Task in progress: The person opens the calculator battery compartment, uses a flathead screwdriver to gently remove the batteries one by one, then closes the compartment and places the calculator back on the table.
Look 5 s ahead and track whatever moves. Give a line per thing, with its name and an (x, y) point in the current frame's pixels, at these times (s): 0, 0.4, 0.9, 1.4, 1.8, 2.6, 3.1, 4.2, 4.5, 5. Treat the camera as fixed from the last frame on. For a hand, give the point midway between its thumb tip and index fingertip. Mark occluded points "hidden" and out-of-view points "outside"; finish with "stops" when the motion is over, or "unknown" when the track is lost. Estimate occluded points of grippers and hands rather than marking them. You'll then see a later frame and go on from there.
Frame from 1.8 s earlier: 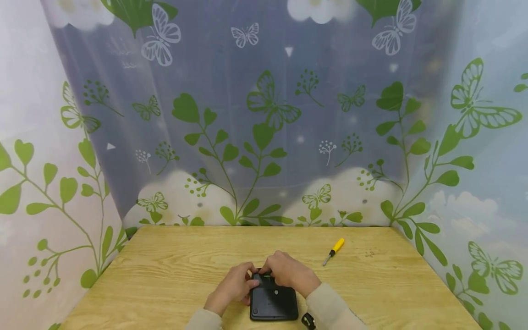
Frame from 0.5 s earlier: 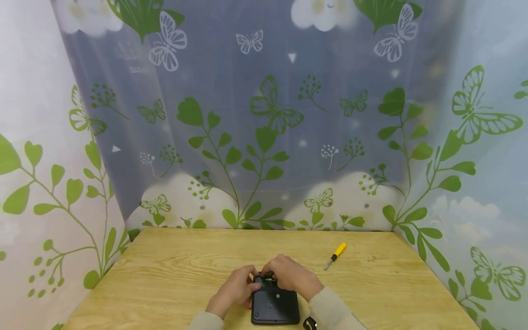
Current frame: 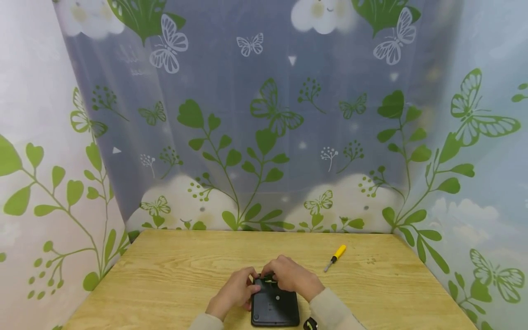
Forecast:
black battery cover: (269, 277) (269, 277) (270, 275) (270, 276) (272, 275) (280, 274) (287, 274) (301, 275) (303, 276) (309, 275)
right hand: (267, 273) (267, 272) (268, 273) (268, 275) (270, 275) (279, 273) (285, 273) (299, 273) (300, 273) (306, 273)

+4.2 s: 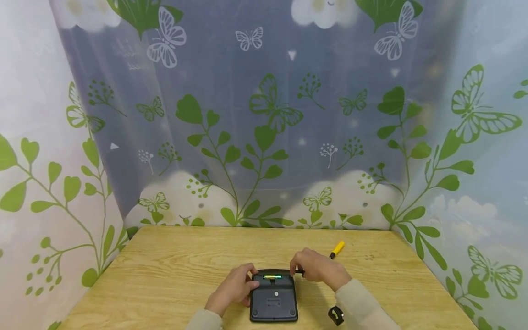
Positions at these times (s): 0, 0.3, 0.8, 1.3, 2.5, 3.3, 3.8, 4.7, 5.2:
black battery cover: (299, 271) (302, 272) (308, 272) (311, 270) (331, 268) (337, 268) (340, 267) (345, 264) (349, 261)
right hand: (298, 269) (299, 270) (305, 269) (309, 268) (327, 265) (335, 266) (337, 263) (340, 260) (343, 257)

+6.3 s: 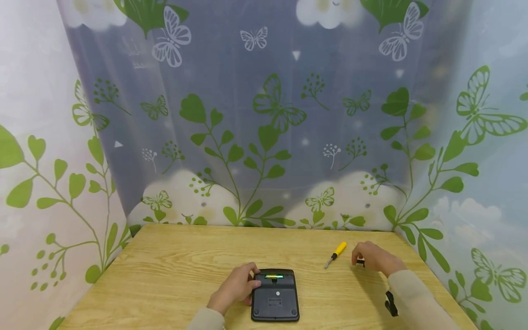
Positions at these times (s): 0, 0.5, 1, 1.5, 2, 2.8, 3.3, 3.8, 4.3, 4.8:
right hand: (357, 257) (356, 257) (355, 258) (355, 257) (355, 257) (356, 257) (357, 257) (345, 250) (334, 249) (332, 252)

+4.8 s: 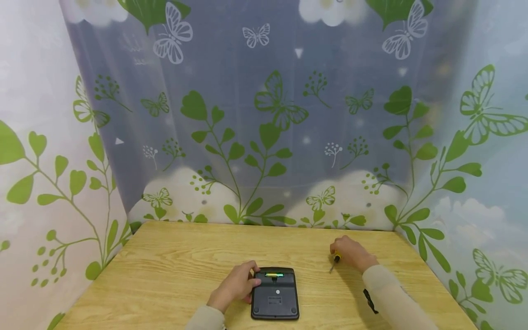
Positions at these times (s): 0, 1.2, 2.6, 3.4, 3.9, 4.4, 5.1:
yellow-handled screwdriver: (337, 259) (327, 259) (315, 255) (312, 256) (309, 256) (304, 258) (300, 260)
right hand: (332, 251) (327, 255) (313, 252) (311, 253) (308, 254) (304, 255) (301, 256)

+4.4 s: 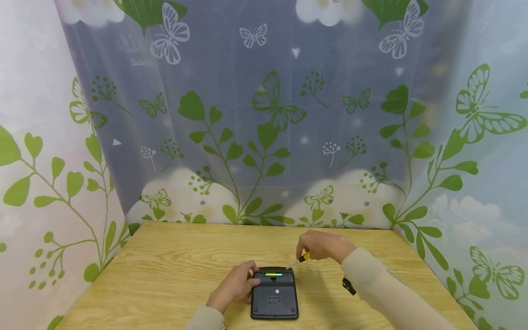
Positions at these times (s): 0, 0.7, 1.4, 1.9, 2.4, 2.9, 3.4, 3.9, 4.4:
yellow-handled screwdriver: (303, 258) (299, 260) (295, 260) (290, 263) (288, 266) (289, 264) (293, 262) (298, 262) (301, 264)
right hand: (303, 255) (299, 256) (295, 255) (291, 254) (286, 254) (290, 255) (294, 257) (300, 257) (302, 258)

